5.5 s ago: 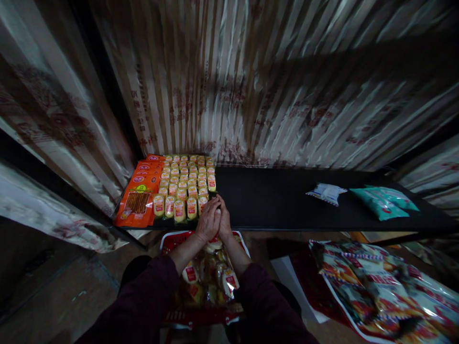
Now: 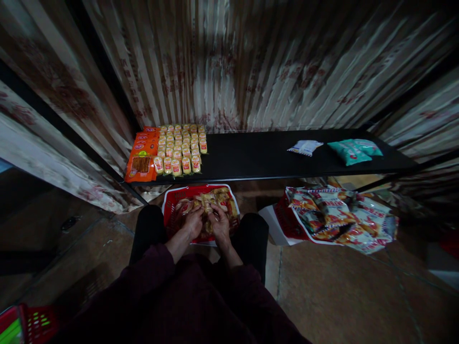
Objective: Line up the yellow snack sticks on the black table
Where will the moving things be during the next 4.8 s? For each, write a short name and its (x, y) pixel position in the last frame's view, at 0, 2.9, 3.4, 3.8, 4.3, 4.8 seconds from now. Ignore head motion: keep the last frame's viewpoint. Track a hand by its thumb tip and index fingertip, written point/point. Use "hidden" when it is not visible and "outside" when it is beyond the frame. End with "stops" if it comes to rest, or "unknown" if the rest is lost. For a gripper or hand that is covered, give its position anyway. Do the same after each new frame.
yellow snack packet with red label: (207, 203) (212, 203) (216, 190) (215, 172) (214, 159) (212, 152)
left hand: (206, 208)/(204, 205) (208, 214)/(210, 205) (209, 202)/(212, 193) (209, 186)/(212, 177) (211, 174)/(212, 163) (213, 163)/(212, 158)

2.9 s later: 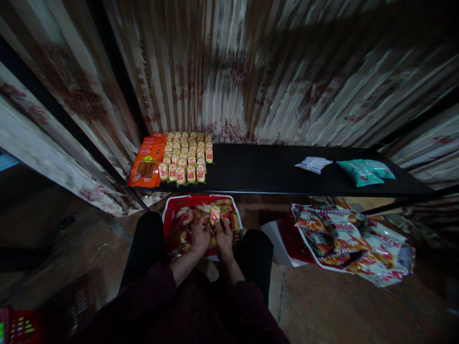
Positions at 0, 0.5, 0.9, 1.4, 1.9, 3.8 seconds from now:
yellow snack packet with red label: (214, 215) (220, 201) (220, 183) (219, 169) (217, 162) (211, 157)
left hand: (210, 227)/(212, 217) (211, 214)/(216, 205) (212, 197)/(217, 188) (216, 184)/(217, 173) (219, 174)/(217, 168) (223, 165)/(223, 158)

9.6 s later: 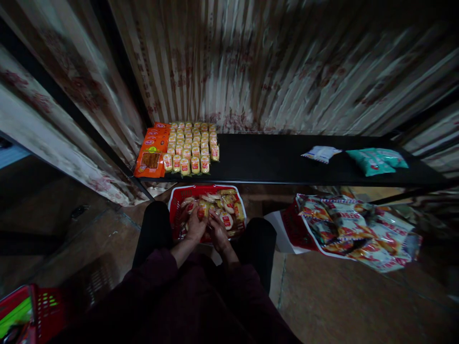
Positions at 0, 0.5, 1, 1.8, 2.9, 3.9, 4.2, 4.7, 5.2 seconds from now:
yellow snack packet with red label: (203, 210) (208, 210) (212, 208) (217, 203) (222, 204) (221, 202) (221, 202) (222, 201) (220, 198)
left hand: (204, 218)/(202, 206) (207, 216)/(207, 207) (208, 215)/(210, 207) (212, 211)/(216, 203) (218, 207)/(217, 205) (214, 207)/(218, 205) (215, 208)/(218, 203) (216, 207)/(219, 204) (220, 205)/(219, 204)
right hand: (209, 219)/(209, 212) (212, 216)/(212, 211) (215, 215)/(216, 208) (220, 211)/(222, 204) (224, 211)/(226, 204) (222, 209)/(225, 203) (220, 209)/(224, 203) (224, 209)/(226, 201) (225, 208)/(222, 201)

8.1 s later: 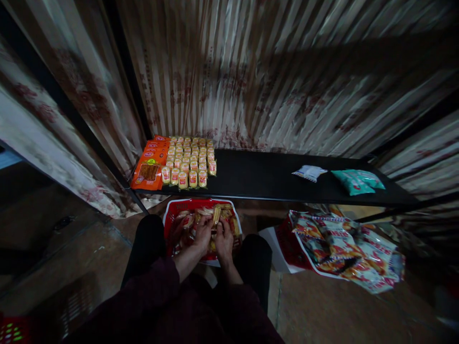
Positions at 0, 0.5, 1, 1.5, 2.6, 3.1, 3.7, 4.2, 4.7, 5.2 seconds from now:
yellow snack packet with red label: (217, 215) (217, 215) (220, 211) (222, 194) (218, 173) (215, 172) stops
left hand: (214, 222)/(214, 219) (212, 227)/(215, 217) (213, 221)/(218, 214) (216, 206)/(219, 199) (217, 185)/(219, 176) (218, 182)/(218, 176) (225, 178)/(227, 171) (221, 181)/(217, 174) stops
right hand: (220, 224)/(218, 218) (219, 223)/(217, 219) (222, 218)/(221, 211) (223, 202)/(222, 198) (220, 181)/(219, 178) (219, 179)/(217, 177) (219, 182)/(217, 177) (221, 173)/(220, 171) (219, 168)/(217, 166) (220, 171)/(219, 167)

